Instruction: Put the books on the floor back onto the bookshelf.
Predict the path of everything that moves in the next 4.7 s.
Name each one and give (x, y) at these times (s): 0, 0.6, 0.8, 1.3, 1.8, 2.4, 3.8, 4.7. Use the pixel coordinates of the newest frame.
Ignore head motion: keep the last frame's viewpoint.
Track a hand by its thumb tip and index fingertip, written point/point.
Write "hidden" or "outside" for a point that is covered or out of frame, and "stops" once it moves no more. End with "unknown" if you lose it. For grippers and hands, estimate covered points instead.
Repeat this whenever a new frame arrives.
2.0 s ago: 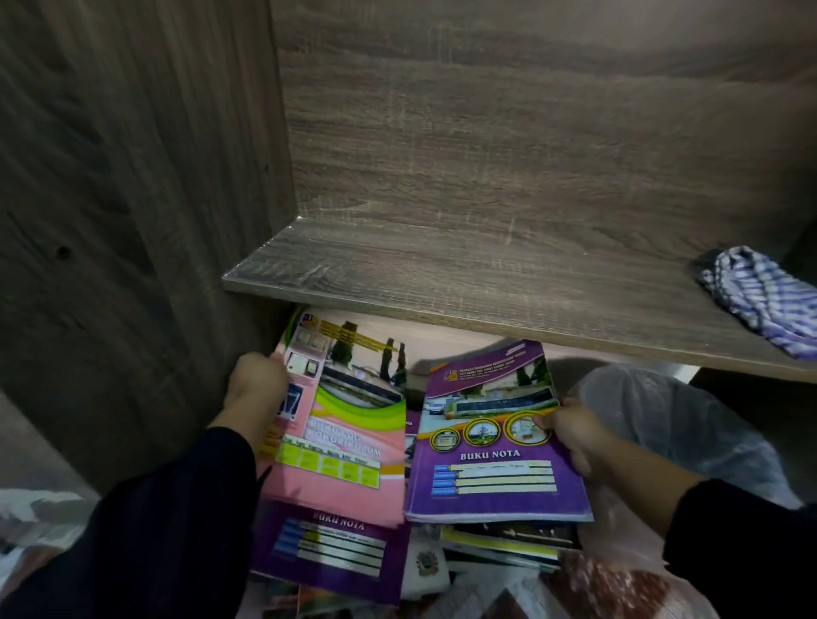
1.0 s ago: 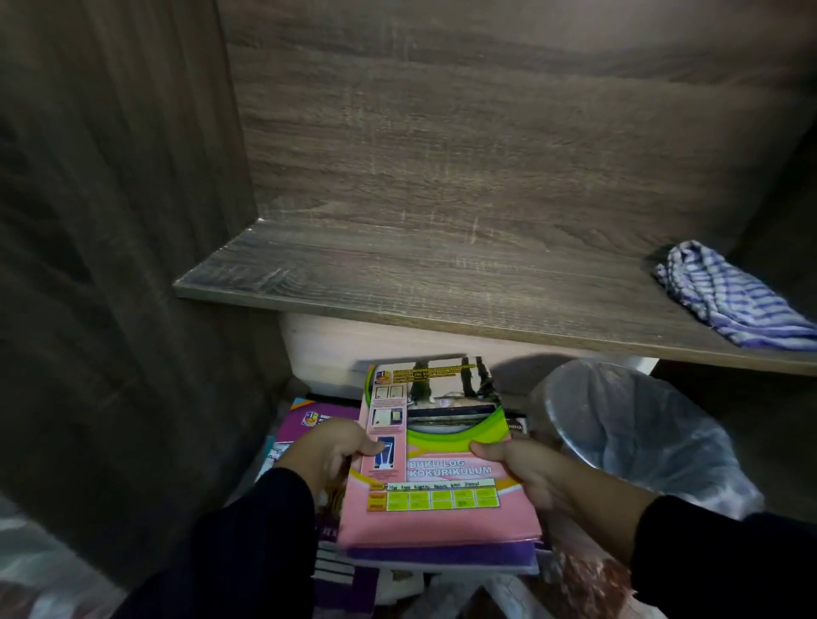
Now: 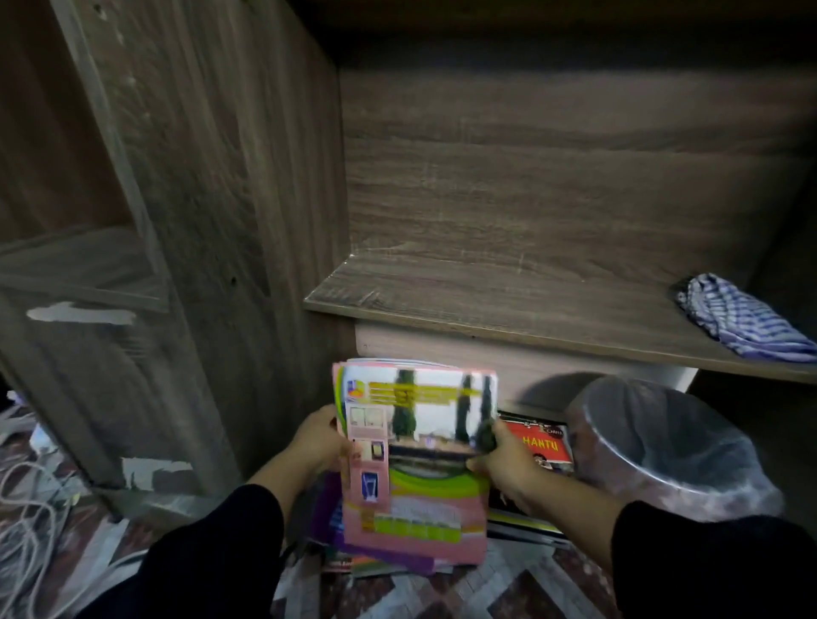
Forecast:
pink Buku Log Kokurikulum book: (415, 459) (417, 432) (429, 357) (487, 301) (491, 321) (490, 303) (340, 191) (320, 207)
bunch of purple Buku Nota notebooks: hidden hidden hidden hidden hidden (437, 368) (488, 319) (490, 324)
left hand: (350, 455)/(358, 421) (346, 410)/(356, 378) (358, 311)/(369, 295) (420, 264)/(430, 262) (436, 284)/(423, 279) (429, 257)/(431, 253) (360, 254)/(344, 246) (438, 300)/(433, 296)
right hand: (472, 471)/(470, 429) (479, 437)/(474, 393) (500, 340)/(496, 319) (549, 258)/(540, 263) (546, 284)/(557, 302) (558, 292)/(557, 309) (561, 318)/(563, 319) (569, 321)/(565, 323)

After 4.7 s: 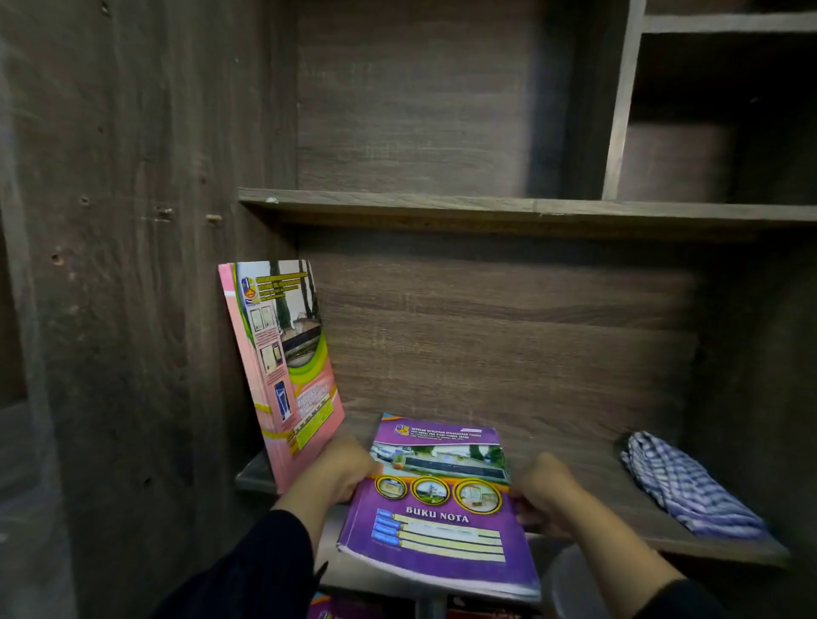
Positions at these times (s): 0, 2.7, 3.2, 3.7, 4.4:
bunch of purple Buku Nota notebooks: (440, 500) (278, 363) stops
single magenta-purple Buku Nota notebook: (351, 610) outside outside outside (303, 551)
left hand: (384, 475)/(379, 469) outside unknown
right hand: (520, 495)/(515, 502) outside outside outside (468, 522)/(452, 496)

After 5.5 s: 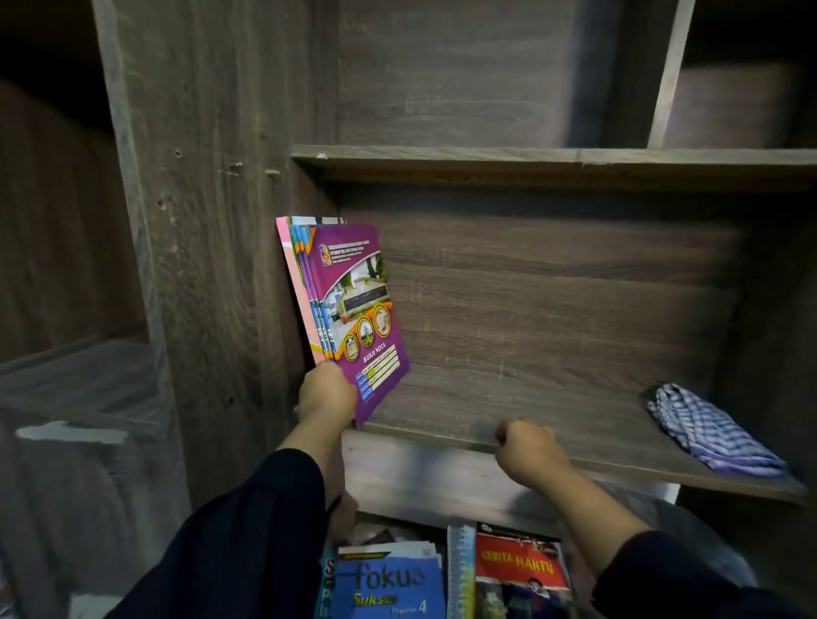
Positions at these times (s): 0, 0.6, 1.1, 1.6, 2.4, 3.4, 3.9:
Fokus Sukses Biologi book: (389, 600) (389, 600) (384, 618) (377, 611) (384, 607) (388, 595) (449, 469)
left hand: (357, 386)/(339, 383) (349, 519)/(345, 522) unknown
right hand: (513, 448)/(502, 441) (440, 564)/(435, 573) (402, 617)/(413, 597) (408, 615)/(431, 609) outside/(434, 607) outside/(428, 602) (491, 509)/(497, 462)

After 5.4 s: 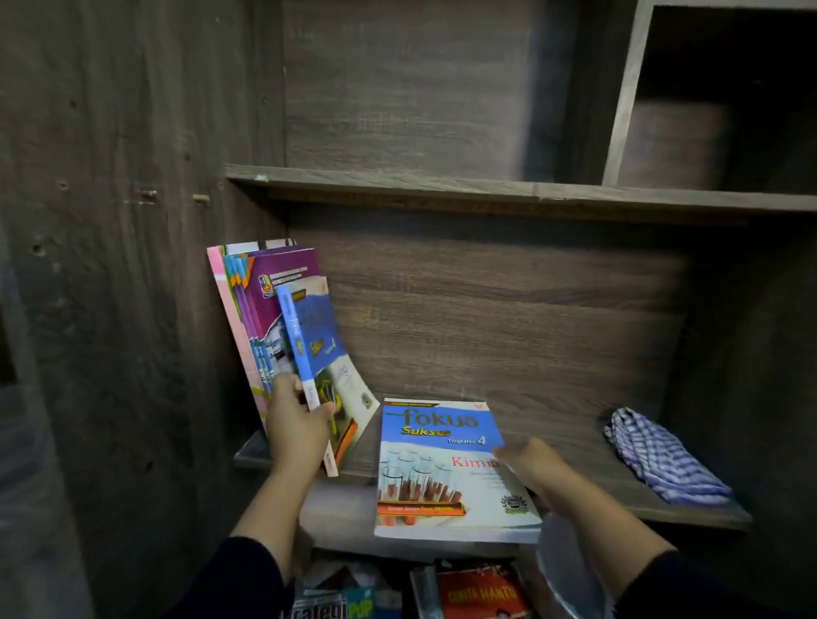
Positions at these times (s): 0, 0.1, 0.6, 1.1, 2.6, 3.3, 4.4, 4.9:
Fokus Sukses Biologi book: (325, 370) (332, 370) (321, 355) (300, 360) stops
Fokus Sukses Kimia book: (449, 466) (451, 465) (452, 462) (452, 467) (453, 445) (339, 362) (332, 355) (332, 355)
teal Strategi Pendidikan Islam book: (332, 607) (332, 607) (332, 607) (332, 607) (332, 607) (332, 607) (332, 607) outside
left hand: (331, 405)/(310, 390) (331, 403)/(310, 389) (321, 401)/(309, 395) (380, 436)/(389, 413) (404, 435)/(399, 418) (322, 381)/(302, 381) (344, 506)/(327, 518) outside
right hand: (495, 452)/(493, 467) (496, 453)/(494, 467) (497, 461)/(495, 467) (498, 461)/(493, 467) (496, 457)/(500, 460) (490, 464)/(486, 478) (392, 522)/(382, 540) outside

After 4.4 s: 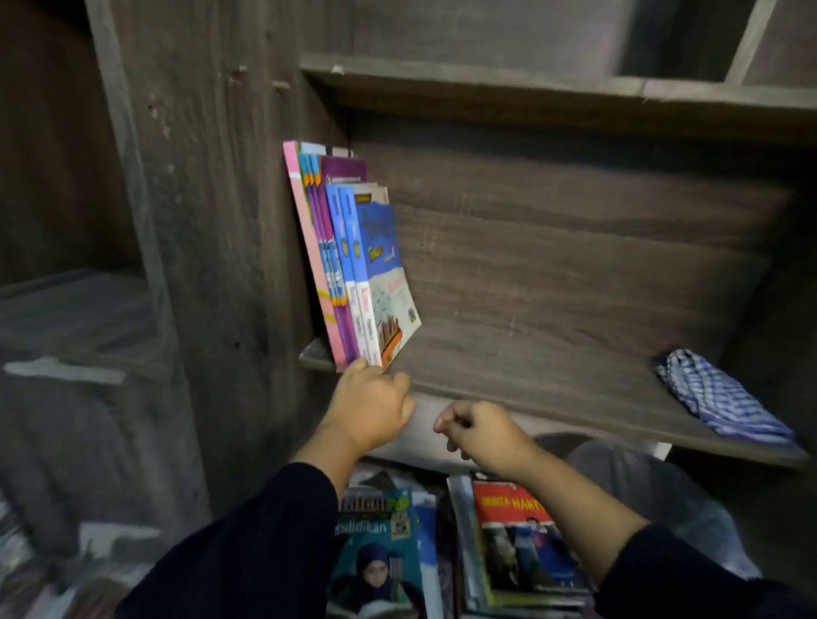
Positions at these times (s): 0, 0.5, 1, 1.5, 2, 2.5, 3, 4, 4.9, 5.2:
teal Strategi Pendidikan Islam book: (374, 562) (369, 559) (378, 555) (383, 566) (378, 502) (380, 511) (483, 469) (567, 346) (485, 251) (484, 248)
Fokus Sukses Kimia book: (428, 549) (428, 549) (431, 542) (331, 519) (379, 452) (381, 456) (421, 450) (516, 434) (521, 380) (522, 379)
Fokus Sukses Fizik book: hidden hidden hidden hidden (379, 444) (383, 448) (423, 446) (520, 443) hidden hidden
left hand: (403, 404)/(386, 413) (333, 513)/(332, 506) (344, 539)/(334, 533) (339, 582)/(344, 576) (335, 517)/(338, 493) (328, 528)/(338, 513) (376, 452)/(391, 419) (466, 357)/(456, 349) (393, 297)/(382, 284) (388, 300)/(377, 293)
right hand: (446, 423)/(438, 435) (417, 548)/(424, 559) (410, 562)/(408, 564) (416, 578)/(413, 564) (403, 538)/(416, 491) (419, 544)/(424, 493) (504, 464)/(503, 428) (557, 359)/(561, 369) (570, 356)/(566, 369) (571, 356)/(565, 367)

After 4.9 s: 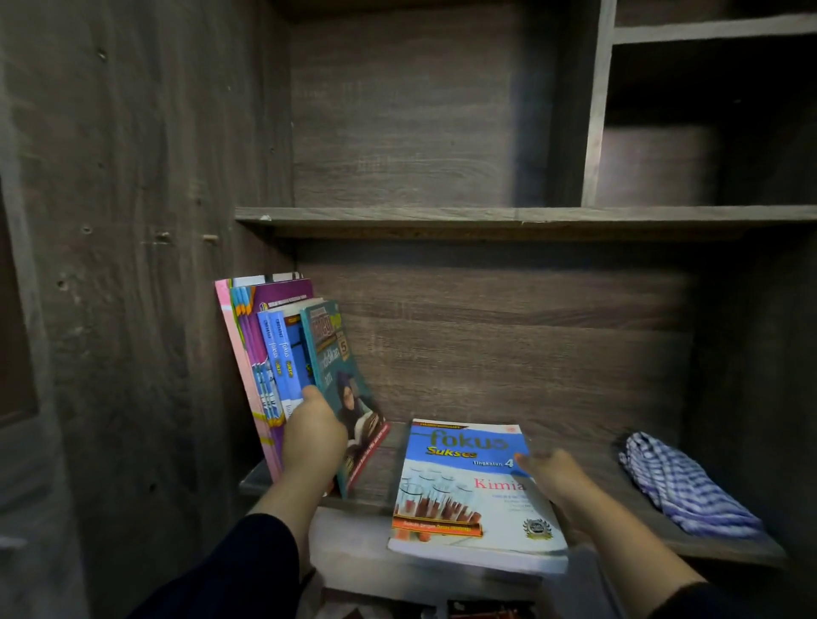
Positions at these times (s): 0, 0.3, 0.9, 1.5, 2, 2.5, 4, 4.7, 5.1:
Fokus Sukses Kimia book: (472, 488) (473, 487) (473, 486) (471, 484) (478, 485) (445, 434) (339, 378) (341, 387) (341, 387)
Fokus Sukses Fizik book: hidden hidden hidden hidden (437, 550) (504, 529) (470, 494) (477, 493) (477, 485)
left hand: (328, 413)/(318, 401) (325, 416)/(313, 410) (355, 471)/(359, 435) (368, 460)/(367, 445) (416, 464)/(411, 460) (401, 416)/(392, 414) (373, 472)/(381, 438) (409, 472)/(412, 469) (429, 461)/(428, 460)
right hand: (515, 457)/(515, 471) (515, 457)/(514, 469) (515, 458)/(514, 470) (531, 471)/(530, 483) (544, 476)/(539, 485) (532, 475)/(533, 484) (532, 470)/(533, 482) (551, 495)/(548, 502) (543, 491)/(544, 501)

